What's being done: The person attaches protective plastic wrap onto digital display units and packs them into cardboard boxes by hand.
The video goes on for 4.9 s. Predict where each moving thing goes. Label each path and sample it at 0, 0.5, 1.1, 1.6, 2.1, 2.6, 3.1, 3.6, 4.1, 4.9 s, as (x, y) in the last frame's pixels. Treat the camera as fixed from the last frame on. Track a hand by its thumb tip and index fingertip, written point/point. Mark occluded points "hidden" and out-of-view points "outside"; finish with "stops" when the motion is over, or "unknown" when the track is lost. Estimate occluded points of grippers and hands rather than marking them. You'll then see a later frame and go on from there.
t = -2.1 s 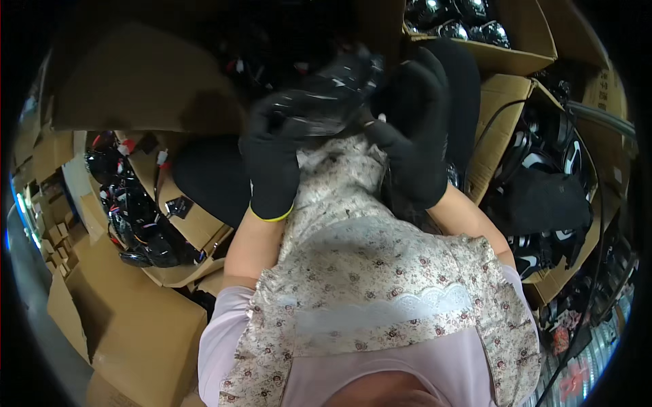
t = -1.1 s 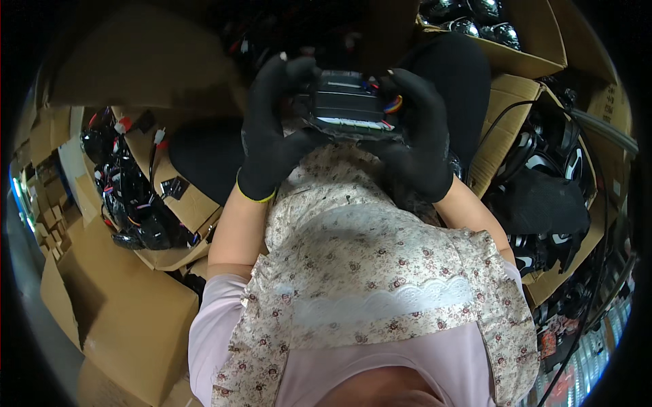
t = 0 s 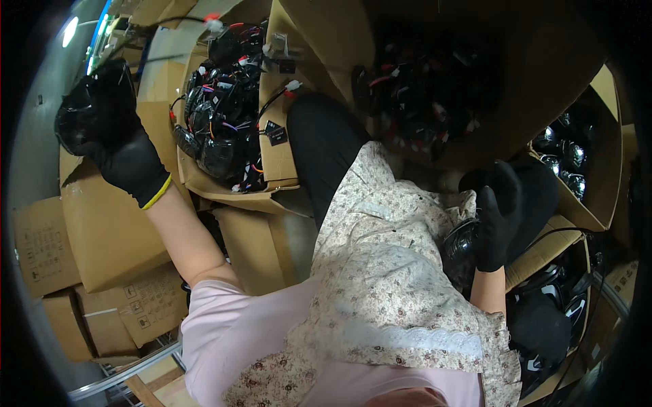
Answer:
black display unit with wrapped cover: (97, 107) (210, 91) hidden hidden hidden hidden hidden hidden hidden hidden
black digital display unit: hidden hidden hidden (444, 136) (465, 154) (461, 148) (466, 163) (474, 165) (466, 169) (457, 148)
plastic-wrapped display cover: (461, 252) (461, 252) (461, 252) (462, 253) (509, 211) (467, 171) (476, 185) (472, 178) (457, 178) (449, 157)
left hand: (84, 147)/(81, 109) (203, 98)/(189, 87) (407, 132)/(420, 121) (440, 141)/(448, 131) (441, 143)/(451, 122) (436, 168)/(438, 134) (427, 169)/(443, 144) (426, 180)/(439, 159) (446, 169)/(442, 133) (400, 127)/(422, 115)
right hand: (486, 190)/(500, 164) (482, 184)/(485, 167) (494, 238)/(516, 213) (460, 285)/(480, 241) (474, 256)/(546, 206) (432, 200)/(502, 157) (442, 203)/(508, 167) (433, 200)/(508, 169) (478, 195)/(490, 170) (470, 175)/(483, 147)

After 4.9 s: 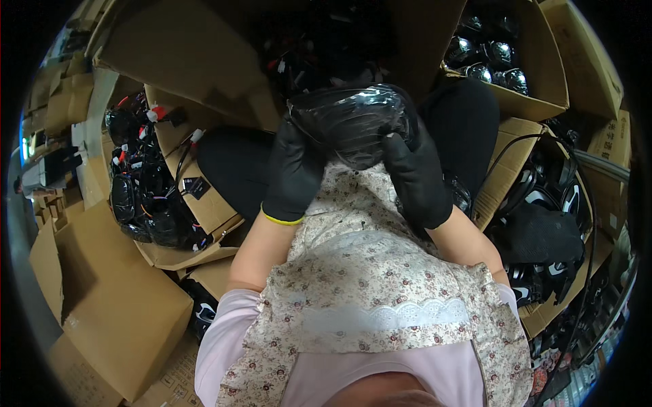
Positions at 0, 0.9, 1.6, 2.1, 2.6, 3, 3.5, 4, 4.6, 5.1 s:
black digital display unit: (348, 116) (354, 138) (356, 145) (276, 174) (82, 180) (111, 163) hidden hidden hidden hidden
plastic-wrapped display cover: (352, 126) (354, 155) (355, 168) (287, 167) (80, 176) (110, 159) hidden hidden hidden hidden
plastic-wrapped display cover: (453, 198) (453, 198) (453, 198) (453, 198) (453, 198) (421, 196) (430, 198) (435, 203) (434, 204) (467, 201)
left hand: (285, 126)/(306, 100) (339, 160)/(328, 122) (353, 178)/(341, 155) (240, 170)/(250, 134) (79, 179)/(79, 165) (279, 107)/(278, 91) (344, 12)/(335, 2) (344, 22)/(343, 7) (374, 68)/(386, 57) (314, 60)/(323, 51)
right hand: (377, 136)/(383, 96) (362, 169)/(370, 111) (363, 160)/(363, 125) (382, 158)/(382, 118) (420, 124)/(414, 105) (438, 200)/(445, 170) (436, 228)/(441, 196) (427, 233)/(442, 209) (419, 232)/(436, 190) (452, 235)/(497, 179)

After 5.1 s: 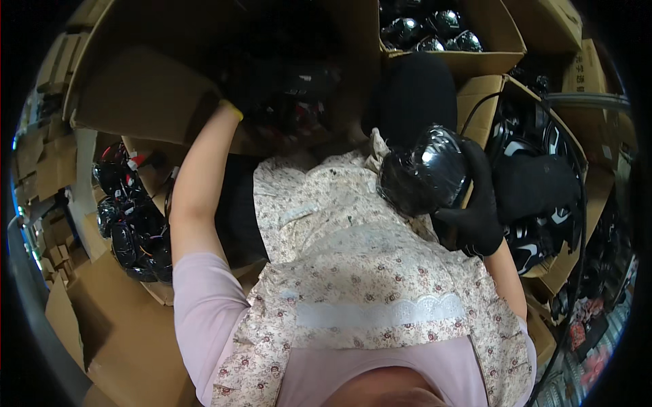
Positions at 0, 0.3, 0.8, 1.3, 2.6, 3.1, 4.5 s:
black digital display unit: (295, 79) (284, 64) (283, 50) (289, 58) (289, 61) (286, 62) (300, 83)
plastic-wrapped display cover: (433, 168) (400, 98) (287, 52) (285, 55) (333, 48) (296, 71) (306, 85)
left hand: (273, 77)/(279, 67) (252, 64)/(264, 49) (274, 79)/(268, 60) (287, 82)/(285, 68) (280, 92)/(275, 76) (270, 89)/(273, 76) (309, 108)/(309, 80)
right hand: (436, 211)/(467, 142) (394, 151)/(428, 64) (293, 96)/(302, 24) (292, 89)/(299, 31) (318, 78)/(312, 48) (303, 99)/(283, 54) (312, 98)/(290, 67)

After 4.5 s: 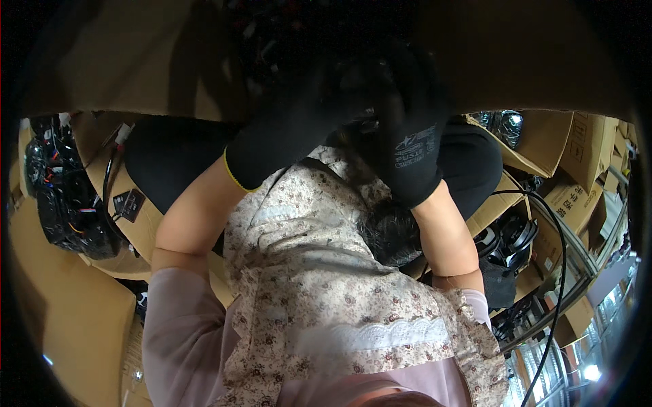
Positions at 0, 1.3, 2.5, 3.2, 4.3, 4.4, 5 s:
black digital display unit: (362, 86) (364, 57) (351, 69) (349, 78) (352, 54) (347, 52) (357, 64)
plastic-wrapped display cover: (367, 94) (368, 66) (350, 76) (349, 85) (354, 59) (351, 60) (355, 76)
left hand: (351, 122)/(374, 91) (344, 49)/(341, 12) (349, 81)/(354, 50) (334, 75)/(334, 48) (343, 64)/(330, 33) (337, 72)/(329, 41) (329, 53)/(341, 36)
right hand: (361, 112)/(371, 68) (362, 86)/(384, 53) (354, 87)/(375, 48) (352, 88)/(364, 50) (369, 92)/(386, 56) (371, 92)/(386, 58) (364, 88)/(375, 63)

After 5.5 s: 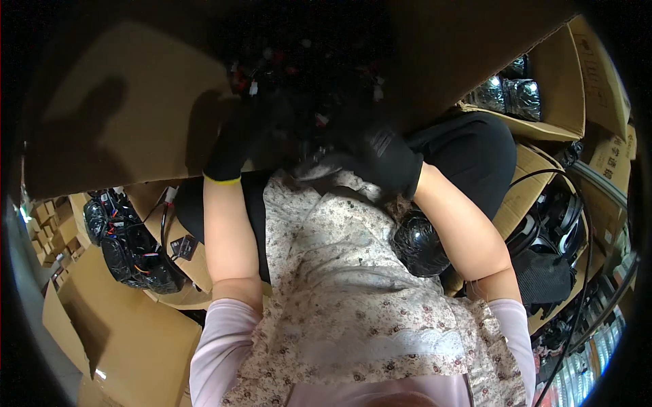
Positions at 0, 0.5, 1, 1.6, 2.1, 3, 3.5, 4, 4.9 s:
black digital display unit: (321, 151) (314, 151) (309, 186) (376, 44) (378, 43) (326, 53) (101, 267) (162, 248) (161, 245)
plastic-wrapped display cover: (321, 165) (310, 166) (307, 197) (375, 43) (377, 39) (319, 45) (95, 255) (159, 243) (159, 240)
black digital display unit: hidden hidden hidden hidden hidden hidden (297, 219) (290, 223) (269, 208)
left hand: (296, 113)/(291, 80) (333, 31)/(332, 9) (255, 52)/(268, 17) (261, 40)/(246, 13) (336, 96)/(334, 64) (369, 187)/(384, 130) (131, 307)/(127, 299) (169, 272)/(150, 275) (241, 237)/(242, 205)
right hand: (328, 152)/(321, 132) (323, 163)/(318, 139) (349, 196)/(340, 166) (453, 61)/(421, 40) (443, 64)/(412, 39) (415, 60)/(372, 46) (309, 233)/(265, 212) (290, 224)/(274, 205) (425, 228)/(432, 208)

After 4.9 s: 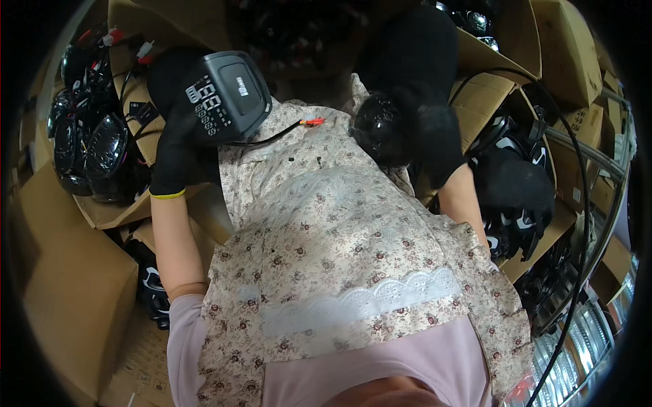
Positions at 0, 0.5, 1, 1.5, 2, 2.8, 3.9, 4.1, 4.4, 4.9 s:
black digital display unit: (229, 97) (212, 118) (208, 141) (206, 141) (206, 141) (206, 141) (235, 68) (250, 64) (258, 65) (257, 72)
plastic-wrapped display cover: (382, 127) (388, 134) (447, 123) (424, 157) (415, 143) (427, 140) (228, 70) (236, 68) (240, 74) (232, 71)
left hand: (194, 113)/(203, 88) (184, 140)/(177, 116) (191, 152)/(159, 125) (406, 150)/(422, 124) (414, 102)/(419, 114) (402, 118)/(403, 115) (174, 106)/(184, 67) (182, 112)/(187, 78) (192, 114)/(191, 82) (211, 105)/(199, 74)
right hand: (394, 114)/(401, 87) (388, 168)/(410, 110) (450, 148)/(465, 110) (415, 171)/(467, 115) (402, 169)/(416, 120) (424, 178)/(446, 114) (234, 121)/(210, 22) (230, 128)/(219, 30) (230, 136)/(220, 35) (229, 129)/(214, 43)

